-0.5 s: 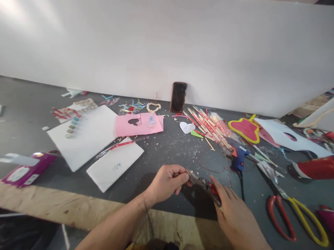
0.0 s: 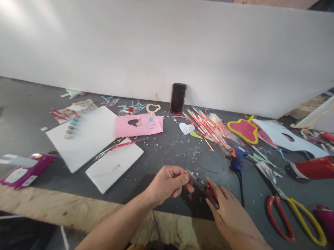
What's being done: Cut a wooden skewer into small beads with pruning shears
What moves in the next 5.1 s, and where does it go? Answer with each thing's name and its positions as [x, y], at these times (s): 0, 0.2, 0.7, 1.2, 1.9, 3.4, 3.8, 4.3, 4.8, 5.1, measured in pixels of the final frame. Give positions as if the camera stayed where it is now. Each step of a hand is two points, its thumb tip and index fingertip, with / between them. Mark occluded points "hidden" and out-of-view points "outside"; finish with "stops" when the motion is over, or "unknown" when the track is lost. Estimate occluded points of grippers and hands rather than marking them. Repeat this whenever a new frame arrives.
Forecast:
wooden skewer: [178, 175] [178, 175] [178, 174] [177, 175] [177, 177] [176, 175] [177, 173] [170, 174] [175, 175] [175, 175]
right hand: [210, 197]/[206, 179] [207, 197]/[204, 183] [215, 196]/[207, 180] [219, 202]/[206, 177] [213, 200]/[203, 179] [212, 201]/[201, 179] [213, 198]/[203, 175] [215, 202]/[203, 176] [213, 203]/[200, 178] [212, 202]/[200, 179]

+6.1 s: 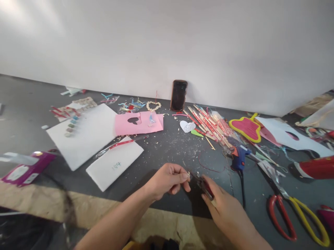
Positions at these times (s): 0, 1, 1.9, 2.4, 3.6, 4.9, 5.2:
red-handled pruning shears: [204, 185] [220, 170] stops
wooden skewer: [178, 174] [164, 176] [165, 179] [171, 189] [170, 183] [174, 185] [173, 184]
white paper heart: [187, 126] [182, 123] [194, 124] stops
left hand: [191, 174]/[187, 181] [175, 152]/[174, 156] [178, 156]/[179, 158] [193, 174]/[190, 178] [185, 164]/[184, 169] [190, 170]/[189, 178] [189, 169]/[188, 174]
right hand: [207, 193]/[202, 176] [181, 128]/[181, 122] [186, 136]/[183, 138] [198, 174]/[194, 174] [190, 173]/[187, 173] [195, 175]/[191, 175] [197, 173]/[193, 173]

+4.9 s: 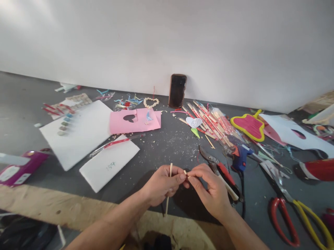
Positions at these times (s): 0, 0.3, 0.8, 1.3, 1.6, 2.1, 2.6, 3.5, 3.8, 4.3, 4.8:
red-handled pruning shears: [219, 171] [219, 171] [219, 171] [219, 171] [219, 171] [216, 166] [228, 156] [196, 170] stops
wooden skewer: [169, 189] [168, 188] [163, 183] [167, 188] [170, 190] [168, 190] [167, 187] [163, 176] stops
left hand: [187, 172]/[186, 180] [186, 171]/[185, 176] [177, 162]/[177, 159] [185, 170]/[184, 169] [188, 174]/[182, 177] [187, 175]/[183, 176] [183, 170]/[180, 172] [175, 159]/[173, 162] [176, 160]/[173, 162] [177, 161]/[174, 164] [177, 164]/[175, 167]
right hand: [192, 177]/[188, 178] [195, 176]/[190, 175] [193, 172]/[189, 172] [191, 171]/[188, 171] [192, 175]/[187, 173] [217, 176]/[218, 172] [221, 171]/[220, 163] [210, 187]/[197, 175] [211, 184]/[200, 175] [211, 182]/[203, 181] [209, 179]/[200, 175]

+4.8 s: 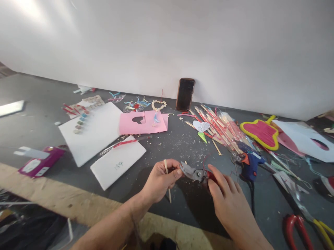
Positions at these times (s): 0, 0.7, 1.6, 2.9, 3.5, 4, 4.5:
red-handled pruning shears: [201, 175] [202, 176] [200, 177] [227, 170] [230, 175] stops
wooden skewer: [168, 181] [168, 182] [170, 184] [173, 184] [165, 179] [168, 187] [176, 203]
small wooden bead: hidden hidden hidden [203, 170] [190, 164] [201, 168] [199, 185]
left hand: [183, 169]/[181, 171] [184, 169]/[182, 173] [184, 169]/[180, 173] [180, 161]/[181, 158] [170, 152]/[175, 150] [182, 163]/[185, 163] [194, 181]/[192, 183]
right hand: [215, 187]/[207, 182] [215, 187]/[206, 182] [216, 189]/[205, 182] [226, 177]/[230, 171] [193, 162]/[192, 163] [207, 165]/[206, 166] [200, 181]/[200, 182]

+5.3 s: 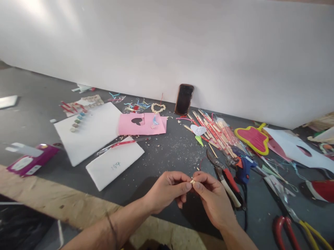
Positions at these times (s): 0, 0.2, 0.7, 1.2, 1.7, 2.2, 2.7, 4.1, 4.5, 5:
left hand: [193, 183]/[193, 187] [192, 184]/[192, 189] [194, 185]/[191, 193] [192, 182]/[190, 190] [193, 187]/[193, 191] [193, 184]/[191, 191] stops

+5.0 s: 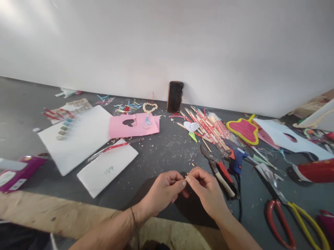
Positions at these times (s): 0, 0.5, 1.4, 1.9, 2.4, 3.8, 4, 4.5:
red-handled pruning shears: [220, 172] [220, 172] [220, 172] [220, 172] [220, 172] [220, 172] [214, 165] [231, 166]
wooden skewer: [185, 180] [185, 181] [184, 180] [184, 181] [184, 180] [181, 174] [178, 172] [178, 169]
left hand: [187, 179]/[184, 187] [188, 180]/[184, 187] [186, 179]/[184, 186] [186, 181]/[185, 186] [187, 178]/[184, 186] [182, 174]/[181, 182] [180, 172]/[179, 179] [179, 169]/[177, 177]
right hand: [188, 176]/[191, 185] [189, 177]/[191, 185] [189, 176]/[191, 184] [188, 175]/[191, 184] [188, 175]/[191, 185] [200, 174]/[193, 167] [216, 175]/[216, 173] [231, 174]/[232, 177]

